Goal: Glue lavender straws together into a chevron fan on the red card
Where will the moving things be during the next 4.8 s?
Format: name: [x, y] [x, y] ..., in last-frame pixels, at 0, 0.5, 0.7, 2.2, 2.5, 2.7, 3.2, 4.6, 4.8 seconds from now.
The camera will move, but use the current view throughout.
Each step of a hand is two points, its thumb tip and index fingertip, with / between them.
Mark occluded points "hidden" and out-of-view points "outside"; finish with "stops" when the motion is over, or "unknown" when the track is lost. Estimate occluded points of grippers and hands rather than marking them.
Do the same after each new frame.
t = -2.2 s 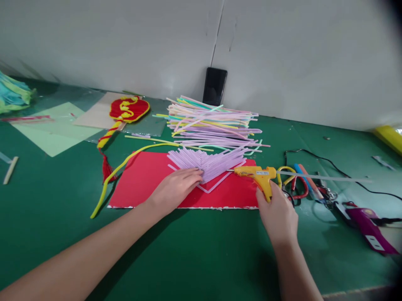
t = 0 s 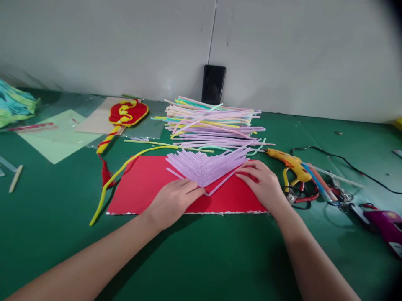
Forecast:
bent lavender straw: [209, 195] [204, 191] [202, 189] hidden hidden hidden hidden hidden hidden
left hand: [197, 194]/[204, 193] [194, 190]/[201, 188] [192, 188]/[200, 187] [202, 190]/[202, 186] stops
right hand: [240, 173]/[235, 172] [239, 172]/[236, 172] [238, 172]/[235, 173] [213, 183]/[209, 183] [213, 183]/[209, 184] [213, 183]/[208, 184] [213, 183]/[207, 183] [225, 176]/[219, 173] [244, 168]/[239, 165]

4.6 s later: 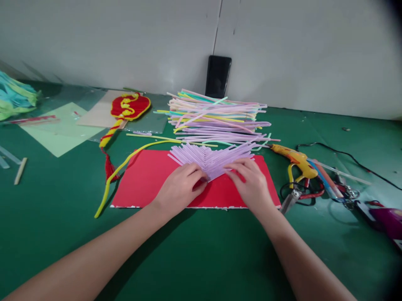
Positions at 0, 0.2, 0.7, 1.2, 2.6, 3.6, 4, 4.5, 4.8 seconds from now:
right hand: [229, 170]/[223, 168] [249, 163]/[243, 160] [248, 165]/[242, 162] [245, 164]/[241, 163] [240, 166]/[237, 165] [234, 170]/[229, 168] [229, 172]/[223, 171] [229, 172]/[225, 172] [222, 177]/[218, 174]

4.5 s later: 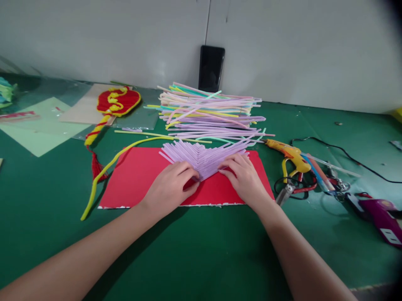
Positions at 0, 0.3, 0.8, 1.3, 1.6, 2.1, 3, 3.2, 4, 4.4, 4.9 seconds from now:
left hand: [197, 182]/[199, 180] [198, 182]/[199, 180] [197, 182]/[199, 180] [197, 182]/[199, 178] [197, 182]/[199, 178] [197, 182]/[199, 178] [197, 183]/[199, 180] [197, 183]/[199, 179] [196, 183]/[199, 179] [187, 176]/[196, 170] [188, 177]/[197, 170]
right hand: [222, 169]/[218, 169] [215, 174]/[211, 171] [212, 175]/[208, 173] [208, 176]/[206, 174] [208, 176]/[205, 175] [206, 178]/[201, 177] [241, 161]/[237, 159] [240, 161]/[237, 159] [243, 158]/[241, 157] [261, 149]/[260, 149] [262, 147]/[262, 146]

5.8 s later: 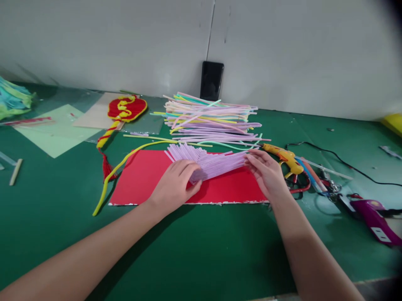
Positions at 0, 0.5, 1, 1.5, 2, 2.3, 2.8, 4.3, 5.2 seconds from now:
lavender straw chevron fan: [206, 164] [205, 165] [204, 163] [209, 153] [213, 151] [216, 151] [210, 172] [197, 170] [186, 163]
left hand: [198, 180]/[202, 170] [190, 178]/[202, 165] [192, 175]/[203, 167] [201, 184]/[207, 167] [202, 181]/[199, 157] [186, 164]/[190, 155] [177, 162]/[187, 175] [200, 174]/[201, 162] [185, 164]/[187, 157]
right hand: [249, 156]/[250, 151] [271, 152]/[267, 147] [221, 187]/[208, 178] [209, 167]/[207, 158] [219, 163]/[218, 156] [226, 162]/[225, 153] [228, 165]/[222, 158] [215, 173]/[215, 155] [259, 151]/[253, 153]

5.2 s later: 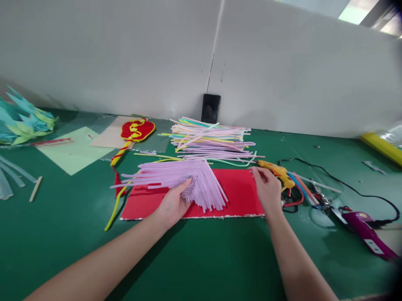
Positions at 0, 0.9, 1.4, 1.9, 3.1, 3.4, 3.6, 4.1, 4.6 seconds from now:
lavender straw chevron fan: [192, 179] [212, 171] [207, 177] [205, 184] [204, 178] [204, 178] [204, 178] [204, 179] [209, 178]
left hand: [191, 179]/[193, 173] [205, 163]/[207, 166] [207, 165]/[203, 169] [210, 168]/[204, 173] [203, 159]/[203, 160] [203, 160]/[202, 162] [203, 160]/[202, 161] [202, 159]/[202, 161] [208, 160]/[214, 153]
right hand: [254, 167]/[250, 169] [224, 179]/[222, 182] [225, 179]/[221, 182] [232, 176]/[229, 182] [232, 176]/[231, 179] stops

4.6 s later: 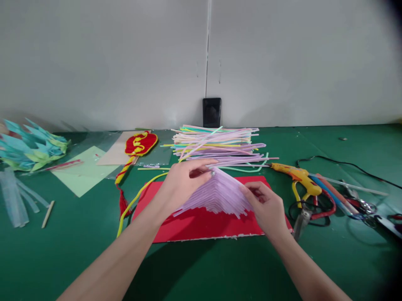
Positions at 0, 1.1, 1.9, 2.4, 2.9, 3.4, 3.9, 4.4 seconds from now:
yellow hot glue gun: [298, 176] [298, 176] [298, 176] [298, 176] [298, 176] [298, 176] [297, 174] [322, 153]
lavender straw chevron fan: [215, 193] [212, 192] [213, 193] [212, 199] [213, 201] [216, 199] [216, 192] [216, 195]
left hand: [211, 174]/[218, 164] [209, 175]/[211, 173] [213, 174]/[214, 172] [214, 178]/[213, 179] [214, 185]/[213, 176] [215, 183]/[213, 169] [213, 180]/[216, 157] [214, 182]/[217, 156]
right hand: [242, 188]/[242, 190] [243, 186]/[243, 189] [241, 188]/[241, 191] [244, 187]/[241, 194] [247, 185]/[244, 193] [247, 180]/[243, 179] [291, 172]/[307, 175] [307, 165]/[316, 173]

